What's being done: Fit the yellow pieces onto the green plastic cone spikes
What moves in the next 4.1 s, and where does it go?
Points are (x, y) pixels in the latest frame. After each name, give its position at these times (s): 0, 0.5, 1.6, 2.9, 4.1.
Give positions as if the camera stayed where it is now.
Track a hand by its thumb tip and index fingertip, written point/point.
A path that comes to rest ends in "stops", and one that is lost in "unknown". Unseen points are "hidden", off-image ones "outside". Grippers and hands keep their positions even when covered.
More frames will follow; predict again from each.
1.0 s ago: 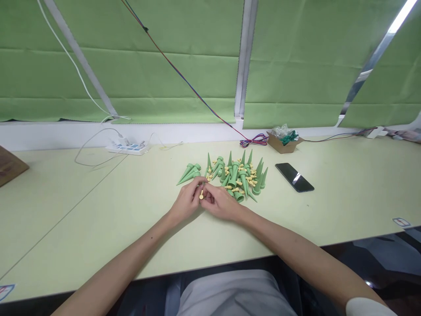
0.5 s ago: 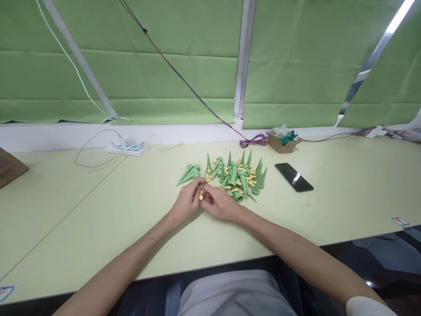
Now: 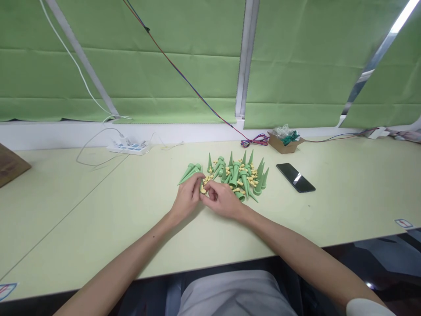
green plastic cone spike: hidden hidden (207, 190) (198, 185) (198, 185)
small yellow plastic piece: hidden hidden hidden (244, 159) (204, 195)
left hand: (199, 183)/(205, 181) (205, 182)/(207, 183) (212, 192)/(209, 173) (193, 180)/(194, 185) (192, 182)/(191, 188)
right hand: (203, 197)/(208, 195) (209, 186)/(210, 191) (209, 181)/(211, 185) (241, 157)/(239, 158) (205, 197)/(201, 198)

